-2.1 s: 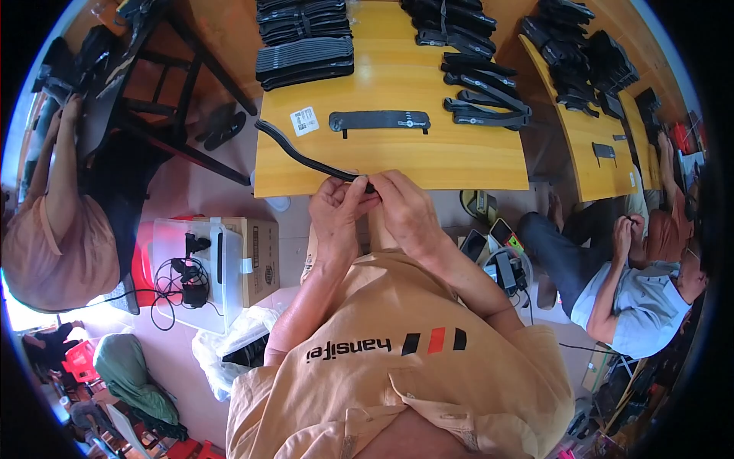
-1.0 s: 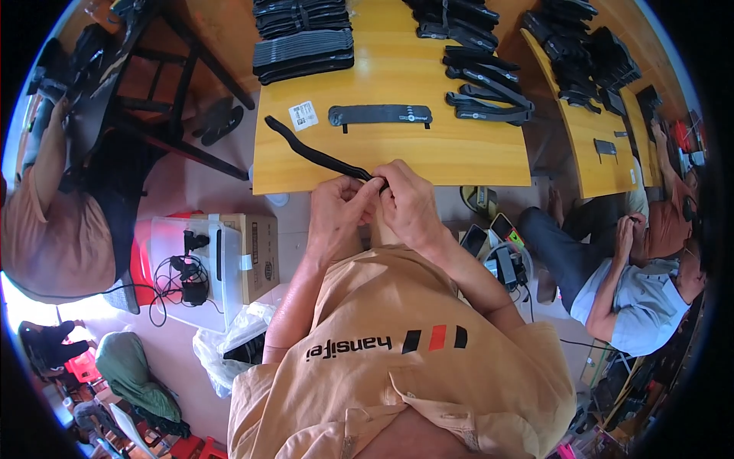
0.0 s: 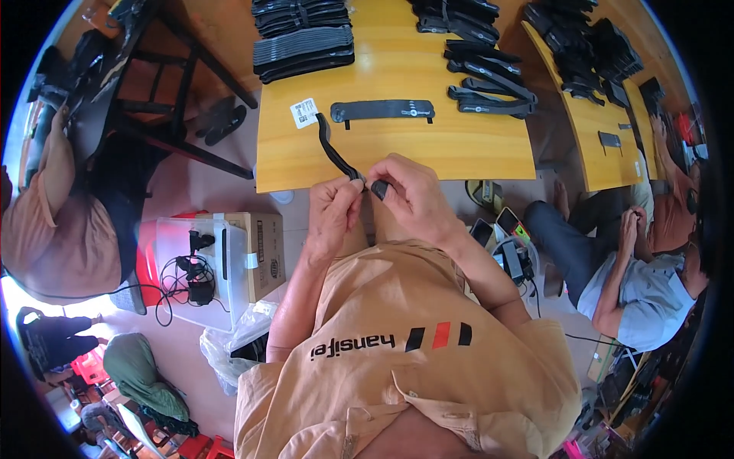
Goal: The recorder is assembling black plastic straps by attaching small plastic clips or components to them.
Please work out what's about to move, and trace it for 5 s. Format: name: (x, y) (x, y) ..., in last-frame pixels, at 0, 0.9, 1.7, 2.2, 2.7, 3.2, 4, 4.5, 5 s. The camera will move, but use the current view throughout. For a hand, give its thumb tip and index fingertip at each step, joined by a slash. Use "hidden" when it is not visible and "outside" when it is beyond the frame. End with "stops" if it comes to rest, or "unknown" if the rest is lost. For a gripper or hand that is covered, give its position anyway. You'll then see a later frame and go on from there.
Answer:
black strap bunch with white logo: (330, 151) (364, 175) (360, 165) (397, 193) (304, 251) (234, 162) (285, 138) stops
black strap with white logo: hidden hidden hidden (386, 215) (437, 196) (479, 201) (434, 196) (389, 151) (381, 127)
left hand: (355, 179)/(354, 210) (366, 201)/(355, 232) (363, 182)/(368, 221) (343, 227)/(328, 259) (224, 264)/(215, 287) (230, 203)/(247, 217) (368, 179)/(369, 166) (337, 157)/(339, 160) (337, 127)/(333, 128)
right hand: (382, 185)/(378, 177) (389, 204)/(389, 218) (376, 192)/(385, 206) (402, 194)/(404, 213) (490, 157)/(489, 171) (502, 194)/(496, 201) (459, 196)/(436, 184) (443, 146)/(439, 139) (438, 129)/(431, 122)

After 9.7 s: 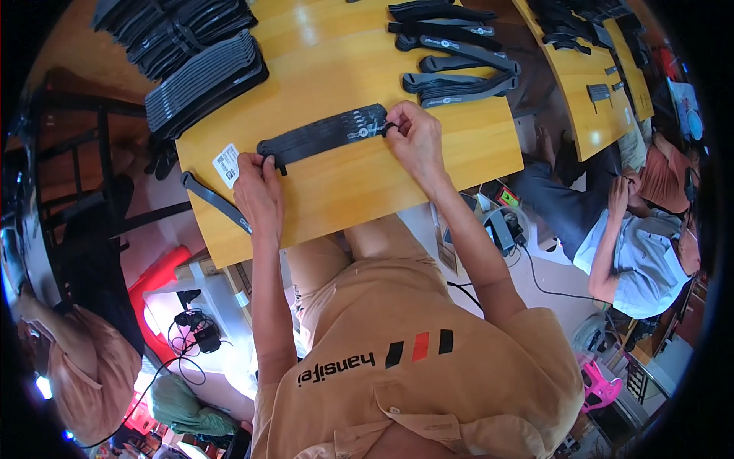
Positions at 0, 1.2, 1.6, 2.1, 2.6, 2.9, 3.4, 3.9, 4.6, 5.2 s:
black strap bunch with white logo: (224, 207) (224, 207) (224, 207) (224, 207) (236, 212) (245, 233) (227, 248) (225, 240) (226, 251) (223, 245)
left hand: (268, 158)/(258, 161) (372, 174)/(350, 128) (340, 173)/(299, 131) (240, 192)/(216, 173) (259, 251)/(273, 239) (286, 249)/(294, 235) (298, 268)/(299, 245) (313, 264)/(302, 240) (312, 257)/(301, 241) (313, 249)/(299, 231)
right hand: (395, 128)/(395, 120) (390, 155)/(376, 127) (386, 149)/(376, 115) (358, 175)/(343, 137) (291, 235)/(270, 218) (313, 257)/(296, 242) (343, 274)/(326, 277) (349, 268)/(331, 265) (332, 267)/(323, 261) (331, 254)/(319, 246)

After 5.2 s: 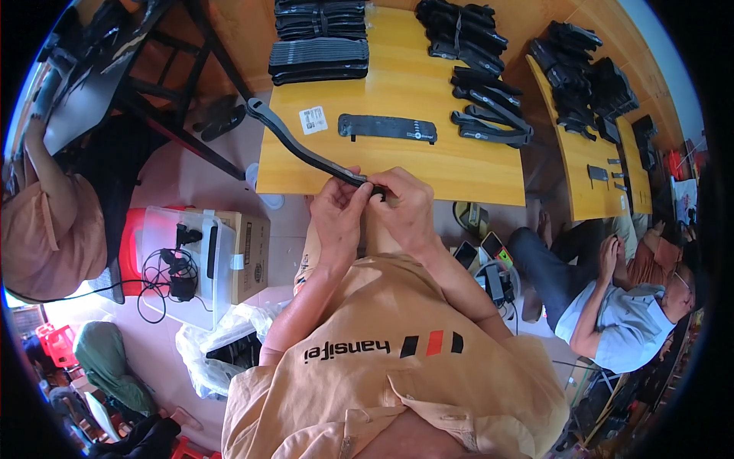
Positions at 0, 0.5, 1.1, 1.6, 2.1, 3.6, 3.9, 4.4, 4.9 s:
black strap bunch with white logo: (298, 150) (294, 153) (316, 150) (317, 153) (335, 153) (303, 171) (286, 177) (280, 176) (275, 179)
left hand: (365, 184)/(358, 171) (356, 180)/(352, 168) (361, 193)/(363, 185) (359, 196)/(359, 189) (360, 206)/(362, 207) (349, 219)/(352, 240) (339, 222)/(338, 241) (324, 216)/(324, 238) (327, 217)/(330, 235)
right hand: (378, 192)/(374, 178) (376, 188)/(371, 175) (372, 201)/(373, 193) (376, 203)/(371, 201) (378, 222)/(370, 221) (365, 231)/(354, 215) (353, 238)/(346, 224) (339, 228)/(338, 217) (343, 226)/(341, 215)

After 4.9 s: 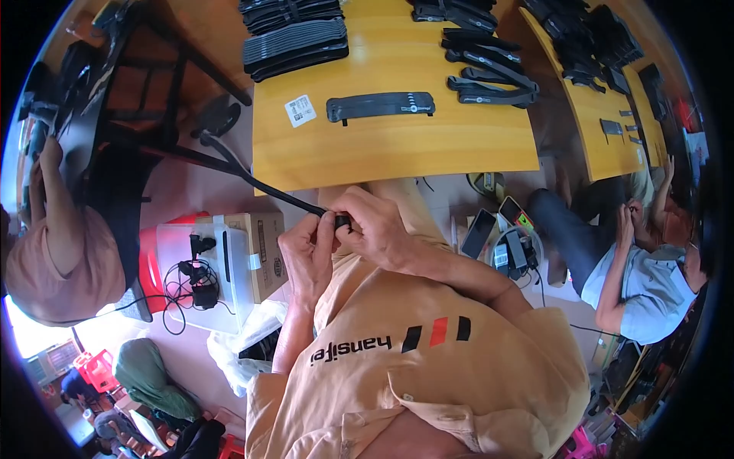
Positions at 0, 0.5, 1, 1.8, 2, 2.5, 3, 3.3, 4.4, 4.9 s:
black strap bunch with white logo: (262, 186) (289, 183) (301, 189) (277, 214) (273, 207) (290, 190) (345, 179) (369, 181) (301, 209) (217, 164)
black strap with white logo: hidden hidden hidden hidden hidden hidden (367, 208) (367, 206) (403, 168) (450, 191)
left hand: (326, 212)/(333, 230) (320, 214)/(328, 240) (344, 236)/(345, 262) (316, 229)/(327, 259) (307, 225)/(322, 251) (334, 213)/(347, 235) (349, 202)/(349, 236) (335, 206)/(336, 238) (247, 223)/(239, 259) (196, 227)/(217, 238)
right hand: (344, 220)/(339, 210) (335, 230)/(345, 220) (358, 241)/(359, 249) (326, 223)/(342, 236) (318, 232)/(337, 234) (356, 217)/(361, 214) (376, 192)/(386, 214) (379, 185)/(387, 211) (458, 131)/(445, 150) (478, 156)/(484, 179)

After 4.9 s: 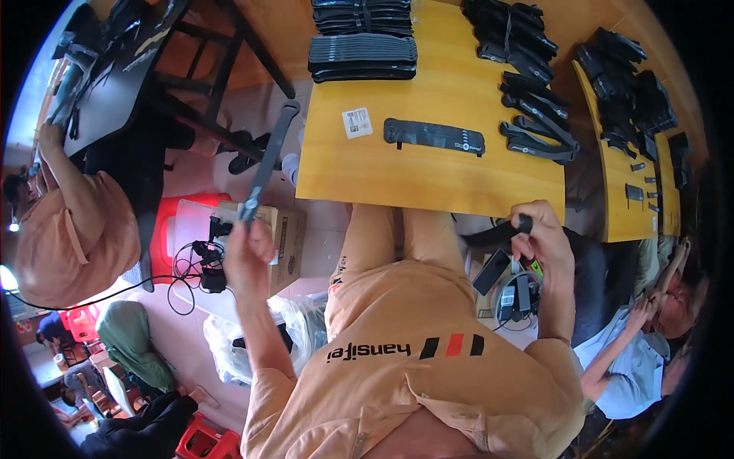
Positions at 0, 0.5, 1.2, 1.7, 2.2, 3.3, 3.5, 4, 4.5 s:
black strap bunch with white logo: (268, 162) (332, 149) stops
black strap with white logo: (489, 236) (459, 231) (432, 226) (432, 162) (432, 151) stops
left hand: (233, 220)/(253, 236) (337, 193)/(361, 210) (415, 234)/(416, 232) (385, 153)/(382, 154) (385, 143)/(380, 143) stops
right hand: (521, 211)/(520, 231) (502, 236)/(489, 229) (490, 222)/(474, 207) (486, 169)/(484, 169) (481, 158)/(478, 156) (483, 161)/(486, 153) stops

